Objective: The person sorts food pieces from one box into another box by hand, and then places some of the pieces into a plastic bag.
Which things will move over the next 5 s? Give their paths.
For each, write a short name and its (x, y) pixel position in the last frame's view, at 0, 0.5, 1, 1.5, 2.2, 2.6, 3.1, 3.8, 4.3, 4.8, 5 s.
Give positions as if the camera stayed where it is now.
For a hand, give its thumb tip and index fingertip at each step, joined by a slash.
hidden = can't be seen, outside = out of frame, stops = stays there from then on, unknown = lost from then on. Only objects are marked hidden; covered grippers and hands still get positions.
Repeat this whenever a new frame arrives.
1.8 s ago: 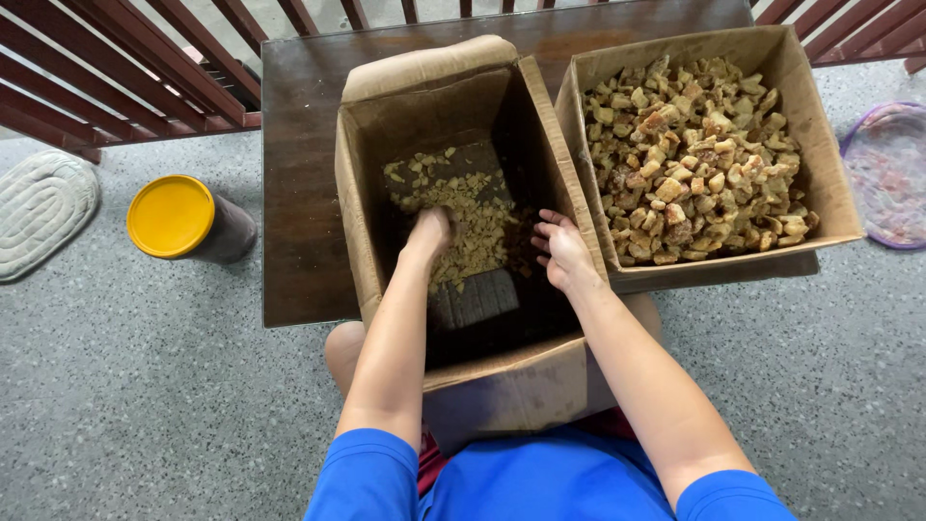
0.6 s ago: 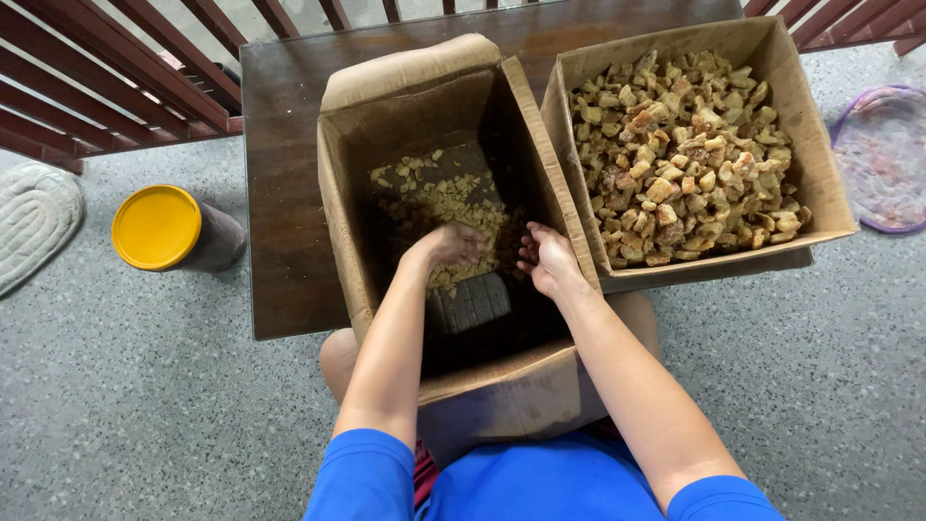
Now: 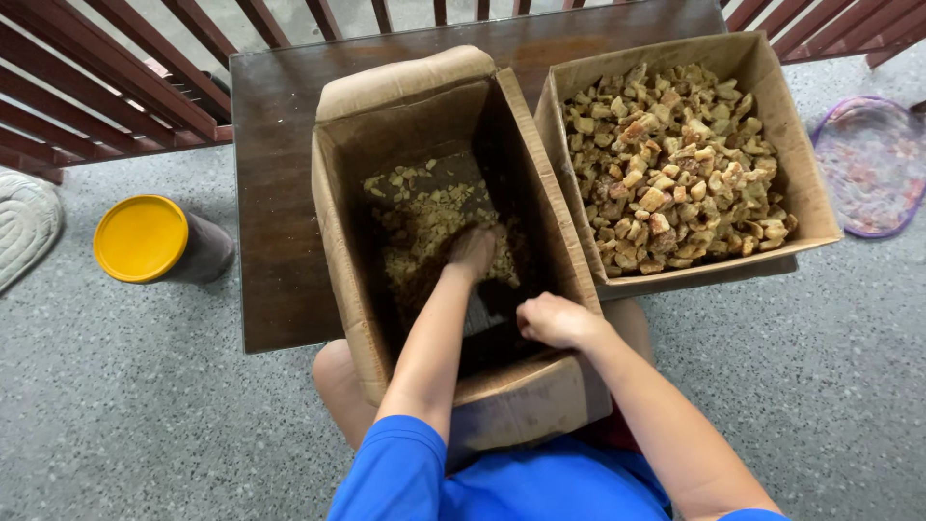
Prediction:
handful of fried food pieces: (513, 256) (523, 255) (587, 216) (606, 210) (605, 209) (602, 210) (566, 211) (578, 194) (600, 197) (577, 195) (510, 218)
left hand: (485, 243)/(494, 237) (502, 226)/(512, 207) (505, 253)/(519, 247) (494, 251)/(498, 241) (509, 264)/(511, 253) (513, 268)/(513, 266) (478, 229)/(484, 226) (485, 245)/(507, 234) (494, 275)/(504, 264) (476, 217)/(481, 213) (495, 201)/(499, 186)
right hand: (528, 331)/(527, 328) (529, 224)/(509, 238) (602, 172)/(577, 195) (630, 172)/(604, 174) (625, 173)/(603, 174) (624, 173)/(602, 174) (598, 169)/(562, 175) (588, 161)/(572, 175) (615, 166)/(600, 173) (607, 160)/(574, 164) (543, 171)/(507, 180)

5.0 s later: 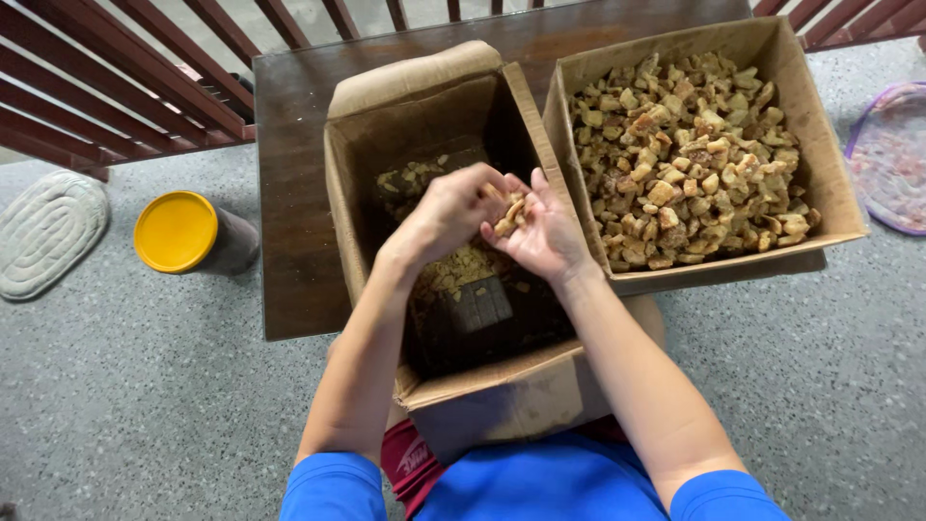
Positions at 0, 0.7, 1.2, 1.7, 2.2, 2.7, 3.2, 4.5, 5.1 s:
handful of fried food pieces: (512, 216) (532, 245) (514, 248) (538, 241) (533, 245) (530, 240) (515, 246) (602, 201) (601, 201)
left hand: (497, 199)/(501, 184) (452, 284)/(450, 272) (495, 233)/(498, 209) (469, 286)/(474, 281) (470, 234)/(469, 228) (488, 217)/(491, 211) (501, 189)/(510, 189) (455, 260)/(476, 231) (455, 258)/(462, 243)
right hand: (545, 169)/(510, 178) (532, 214)/(525, 221) (530, 211)/(514, 222) (545, 214)/(539, 220) (546, 211)/(537, 220) (537, 203)/(524, 210) (529, 205)/(507, 217) (618, 171)/(608, 166) (614, 171)/(603, 166)

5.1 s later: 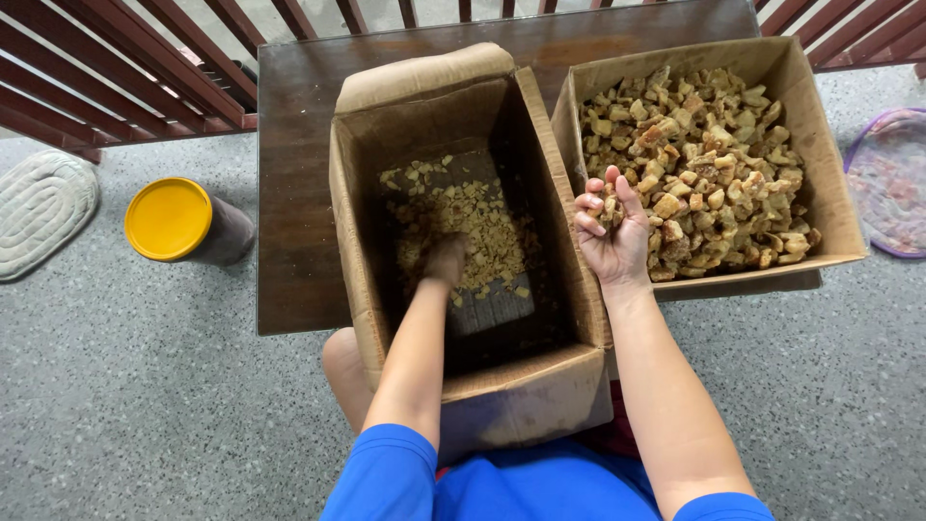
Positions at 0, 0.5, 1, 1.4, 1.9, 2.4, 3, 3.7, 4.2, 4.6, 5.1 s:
handful of fried food pieces: (609, 208) (610, 207) (695, 168) hidden hidden hidden hidden hidden hidden hidden hidden
handful of fried food pieces: hidden hidden hidden hidden hidden hidden hidden (390, 175) (393, 174) (443, 210) (523, 213)
left hand: (457, 257)/(464, 243) (464, 244)/(468, 245) (454, 255)/(462, 246) (493, 264)/(509, 256) (462, 238)/(470, 236) (406, 183)/(410, 175) (383, 179)/(391, 168) (373, 177)/(379, 165) (380, 176)/(385, 166) (421, 188)/(424, 175) (434, 202)/(440, 190)
right hand: (624, 179)/(613, 173) (629, 177)/(616, 171) (720, 131)/(708, 133) (744, 115)/(755, 103) (522, 203)/(513, 194) (476, 239)/(470, 224) (450, 244)/(442, 229) (426, 218)/(430, 215) (422, 225)/(416, 209) (460, 196)/(445, 193) (530, 187)/(523, 192)

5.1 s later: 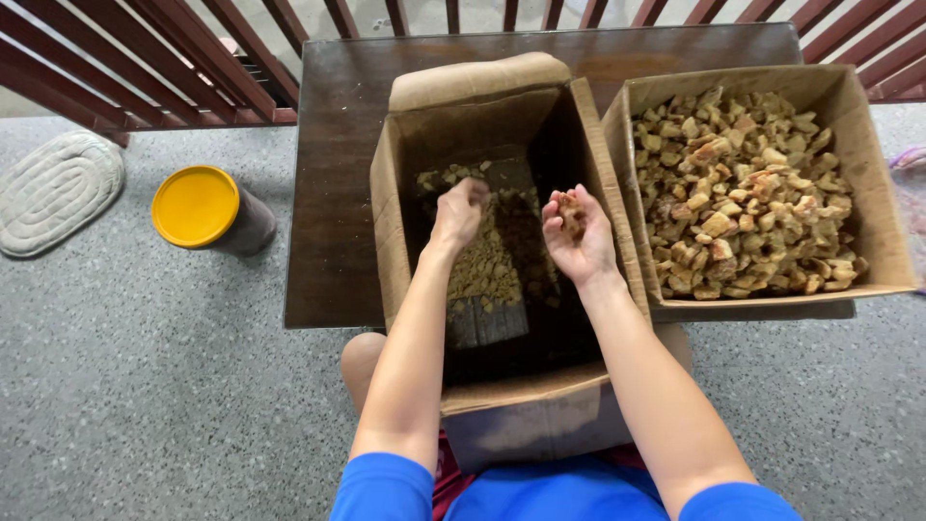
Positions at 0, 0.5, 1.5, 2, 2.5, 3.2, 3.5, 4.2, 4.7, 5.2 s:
handful of fried food pieces: (570, 216) (583, 262) (558, 253) (778, 150) hidden hidden hidden hidden hidden hidden
handful of fried food pieces: hidden hidden hidden hidden hidden hidden hidden (547, 245) (566, 250) (572, 250)
left hand: (478, 200)/(484, 188) (479, 223)/(479, 219) (527, 230)/(531, 219) (678, 167)/(689, 139) (458, 288)/(458, 285) (464, 292)/(465, 290) (456, 294)/(458, 292) (529, 254)/(534, 221) (472, 271)/(470, 251) (465, 227)/(467, 207)
right hand: (580, 191)/(572, 194) (595, 236)/(589, 238) (582, 227)/(561, 230) (805, 122)/(790, 121) (773, 120)/(789, 106) (554, 237)/(554, 230) (555, 235)/(554, 227) (556, 224)/(539, 230) (573, 224)/(564, 231) (582, 225)/(575, 226)

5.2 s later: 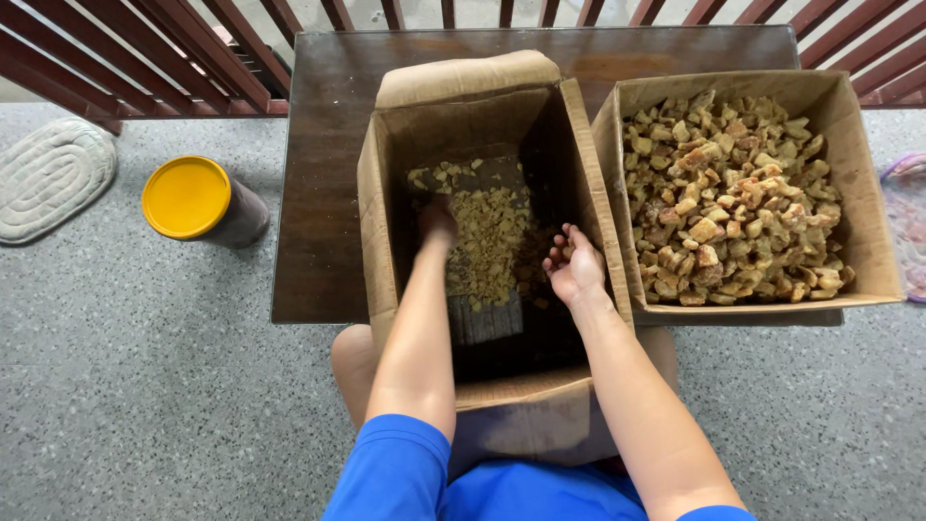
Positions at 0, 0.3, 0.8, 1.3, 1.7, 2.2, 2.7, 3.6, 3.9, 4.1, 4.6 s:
handful of fried food pieces: (563, 252) (563, 251) (559, 252) (563, 251) (560, 249) (549, 237) (560, 250) stops
left hand: (458, 225)/(459, 204) (514, 273)/(513, 253) (446, 177)/(447, 165) (464, 191)/(462, 183) (474, 225)/(471, 212) (523, 225)/(521, 199) (456, 232)/(457, 220) (483, 277)/(496, 259) (476, 243)/(482, 231) (498, 256)/(504, 250) (470, 232)/(473, 231)

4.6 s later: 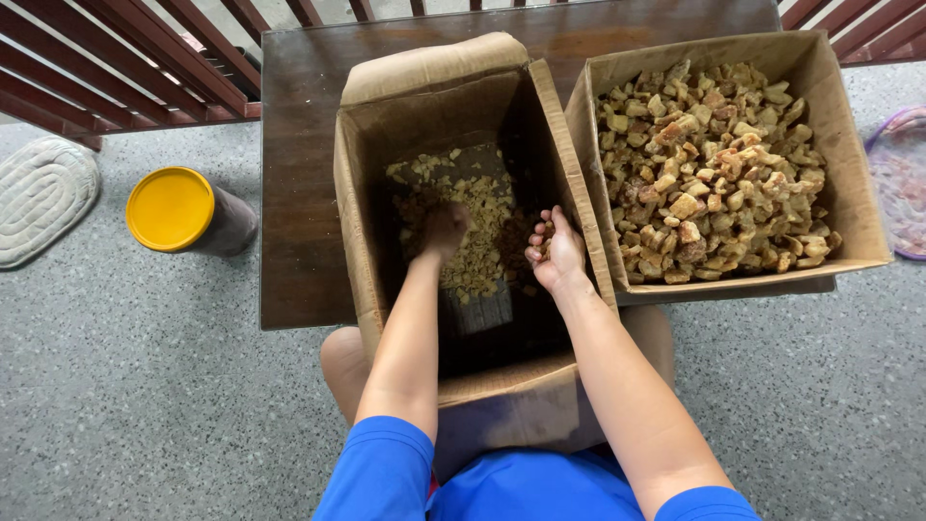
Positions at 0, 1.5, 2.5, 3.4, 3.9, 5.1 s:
left hand: (456, 231)/(459, 230) (496, 227)/(516, 207) (502, 243)/(501, 229) (479, 304)/(476, 307) (468, 209)/(465, 223) (482, 209)/(485, 211)
right hand: (557, 207)/(546, 216) (806, 105)/(809, 105) (575, 175)/(582, 163) (596, 174)/(595, 168) (535, 242)/(539, 223) (539, 232)/(542, 222)

